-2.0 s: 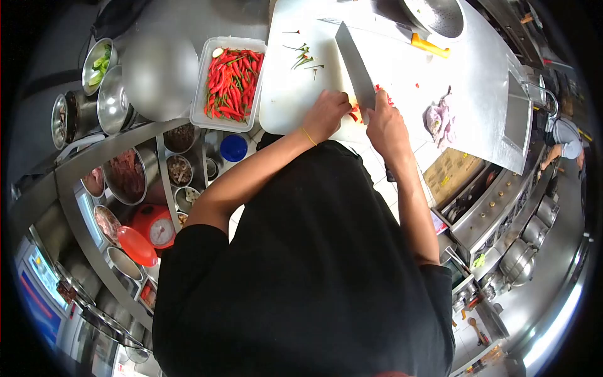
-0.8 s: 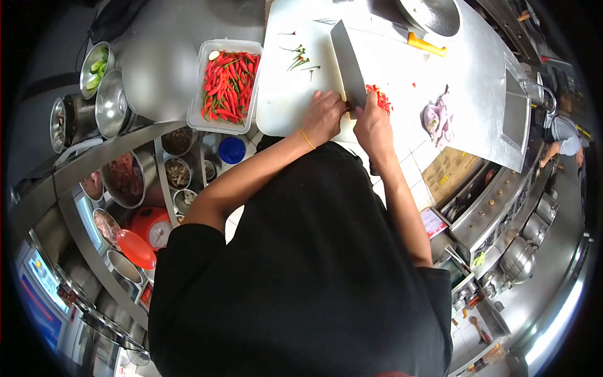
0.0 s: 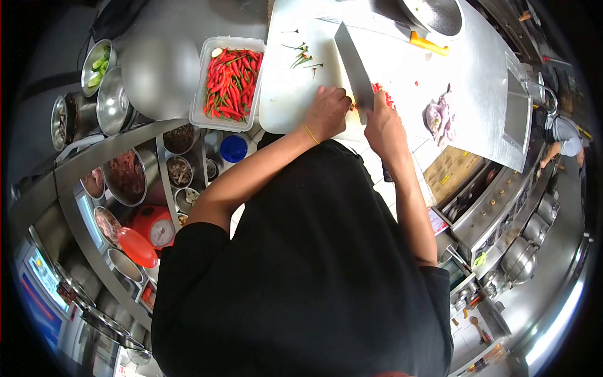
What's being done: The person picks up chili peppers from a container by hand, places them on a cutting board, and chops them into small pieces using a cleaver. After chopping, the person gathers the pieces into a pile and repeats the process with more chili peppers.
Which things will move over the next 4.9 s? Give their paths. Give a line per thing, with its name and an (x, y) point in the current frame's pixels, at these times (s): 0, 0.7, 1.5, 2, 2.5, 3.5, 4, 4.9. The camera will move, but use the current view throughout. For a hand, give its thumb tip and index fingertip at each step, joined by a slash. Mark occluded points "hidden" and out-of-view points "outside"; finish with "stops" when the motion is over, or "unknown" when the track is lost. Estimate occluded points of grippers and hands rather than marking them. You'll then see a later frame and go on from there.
red chili pepper: hidden hidden hidden (291, 81) (349, 115) (348, 115) (347, 114) (347, 104)
left hand: (345, 106)/(348, 106) (324, 75)/(324, 75) (216, 89)/(214, 86) (285, 85)/(284, 79) (334, 110)/(346, 112) (334, 112)/(347, 111) (340, 114)/(349, 111) (329, 109)/(337, 103)
right hand: (369, 107)/(376, 102) (373, 104)/(379, 87) (373, 107)/(379, 99) (373, 108)/(380, 97) (373, 112)/(382, 104) (365, 113)/(373, 106) (362, 103)/(371, 95) (372, 106)/(379, 100)

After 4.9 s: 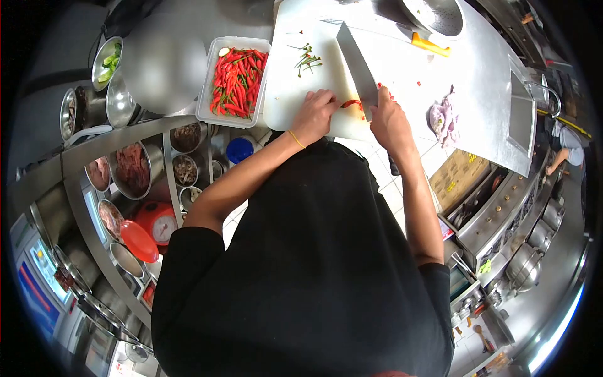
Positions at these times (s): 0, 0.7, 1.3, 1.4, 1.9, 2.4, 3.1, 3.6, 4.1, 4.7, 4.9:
steel cleaver: (361, 74) (356, 69) (353, 68) (354, 67) (351, 72) (350, 70) (350, 73) (373, 73) (367, 73) stops
red chili pepper: hidden hidden hidden hidden hidden hidden hidden hidden hidden (240, 85) (298, 79)
left hand: (332, 108)/(340, 102) (337, 108)/(340, 107) (333, 108)/(347, 105) (332, 108)/(345, 107) (334, 108)/(343, 108) (335, 108)/(345, 108) (338, 106)/(345, 105) (311, 71)/(316, 73) (211, 93)/(214, 84) (232, 88)/(238, 83) (295, 83)/(299, 79)
right hand: (374, 104)/(381, 98) (367, 100)/(376, 91) (363, 103)/(372, 93) (365, 104)/(374, 93) (358, 106)/(368, 97) (359, 104)/(369, 96) (356, 106)/(365, 99) (387, 102)/(391, 95) (378, 104)/(381, 95) (377, 104)/(382, 89) (380, 105)/(385, 89)

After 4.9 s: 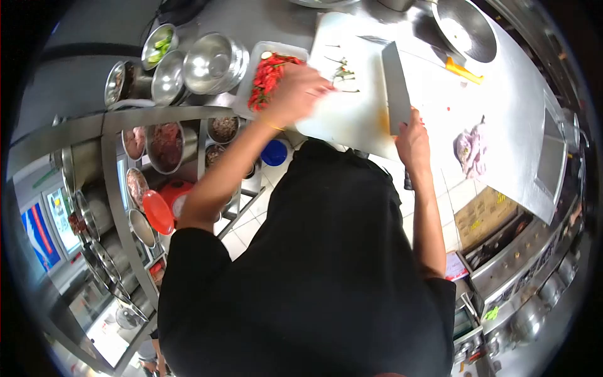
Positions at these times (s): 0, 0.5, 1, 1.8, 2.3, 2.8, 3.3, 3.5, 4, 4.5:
steel cleaver: (398, 92) (397, 92) (397, 92) (397, 91) (396, 91) (397, 91) (397, 93) (397, 92) (409, 101) (406, 97)
red chili pepper: (330, 90) (374, 132) stops
red chili pepper: hidden hidden (361, 120) (372, 121) (372, 121) (372, 121) (372, 121) (372, 121) (372, 121) (379, 122)
red chili pepper: hidden hidden hidden (256, 91) (368, 114) (374, 115) (374, 115) (374, 115) (374, 115) hidden
red chili pepper: hidden hidden hidden hidden hidden hidden (270, 59) (273, 58) (389, 115) (387, 119)
left hand: (325, 92)/(329, 89) (266, 102)/(271, 101) (352, 118)/(355, 115) (255, 92)/(254, 87) (352, 114)/(353, 107) (268, 75)/(264, 70) (266, 67)/(265, 57) (278, 61)/(277, 50) (380, 122)/(385, 111) (371, 122)/(381, 115)
right hand: (406, 125)/(413, 109) (403, 123)/(411, 112) (403, 122)/(411, 111) (403, 124)/(411, 111) (402, 123)/(410, 111) (403, 123)/(411, 114) (403, 123)/(412, 114) (402, 124)/(412, 115) (415, 132)/(424, 124) (411, 129)/(419, 124)

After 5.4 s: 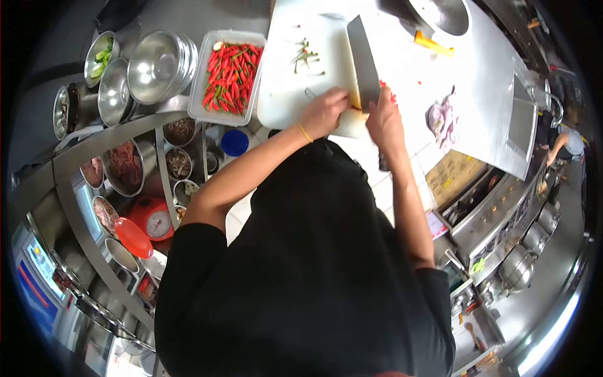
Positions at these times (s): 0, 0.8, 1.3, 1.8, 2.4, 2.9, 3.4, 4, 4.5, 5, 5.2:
steel cleaver: (365, 69) (365, 70) (363, 69) (366, 74) (364, 69) (358, 69) (359, 69) (357, 67) (376, 71) (378, 76) (376, 77)
left hand: (343, 104)/(350, 101) (342, 107)/(348, 106) (347, 106)/(351, 104) (341, 105)/(351, 104) (343, 107)/(353, 105) (341, 105)/(355, 102) (341, 103)/(354, 99) (344, 102)/(351, 98) (348, 100)/(355, 89) (332, 54)/(330, 49) (323, 72)/(330, 62)
right hand: (372, 100)/(381, 91) (372, 102)/(382, 94) (371, 104)/(379, 98) (374, 107)/(383, 99) (372, 104)/(382, 97) (362, 105)/(373, 101) (364, 100)/(372, 95) (360, 100)/(369, 96) (386, 101)/(392, 97) (384, 110)/(391, 105) (384, 111)/(390, 106)

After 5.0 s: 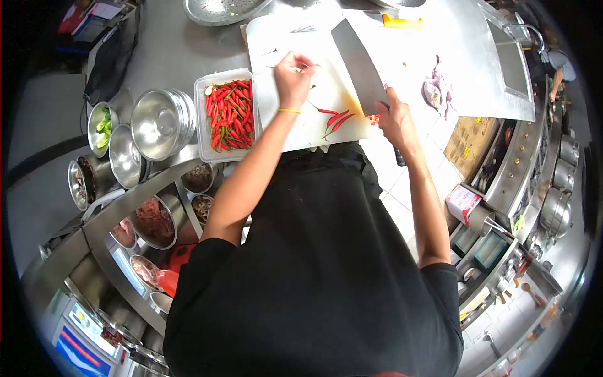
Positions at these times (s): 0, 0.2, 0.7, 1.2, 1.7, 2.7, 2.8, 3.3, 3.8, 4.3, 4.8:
steel cleaver: (363, 72) (361, 73) (366, 79) (366, 81) (358, 70) (354, 76) (351, 68) (352, 76) (343, 72) stops
red chili pepper: (341, 122) (341, 122) (346, 118) (361, 112) (359, 113) (353, 114) (353, 114) (351, 114) stops
red chili pepper: (335, 117) (335, 117) (340, 116) (359, 108) (357, 110) (354, 110) (354, 110) (352, 110) stops
red chili pepper: (327, 111) (327, 111) (340, 107) (358, 105) (354, 103) (352, 104) (352, 105) (351, 104) (351, 106) (351, 106) hidden
left hand: (314, 65)/(311, 62) (311, 85)/(314, 74) (337, 119)/(340, 108) (349, 111)/(356, 108) (348, 112)/(348, 114) (342, 113)/(345, 111) stops
right hand: (379, 101)/(384, 95) (379, 103)/(384, 96) (384, 108)/(388, 101) (381, 111)/(386, 103) (373, 101)/(379, 91) (366, 108)/(372, 96) (365, 96)/(371, 83) (364, 107)/(370, 97) (364, 100)/(370, 89) (360, 104)/(366, 93) (363, 99)/(368, 89)

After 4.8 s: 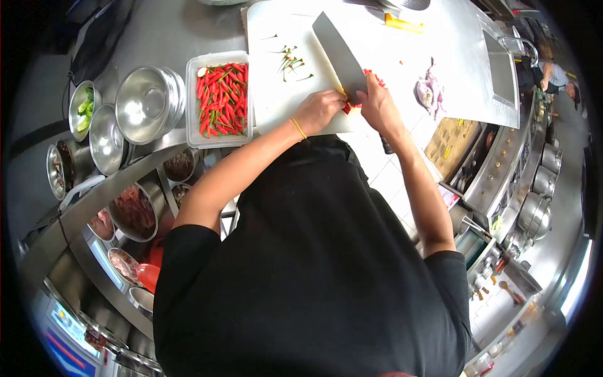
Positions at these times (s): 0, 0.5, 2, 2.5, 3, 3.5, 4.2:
steel cleaver: (343, 62) (343, 64) (344, 65) (342, 65) (356, 65) (344, 65) (348, 62)
right hand: (361, 92)/(367, 83) (362, 97)/(370, 87) (365, 95)/(372, 84) (364, 91)/(371, 83) (371, 95)/(378, 90) (358, 101)/(365, 93) (362, 90)/(370, 84)

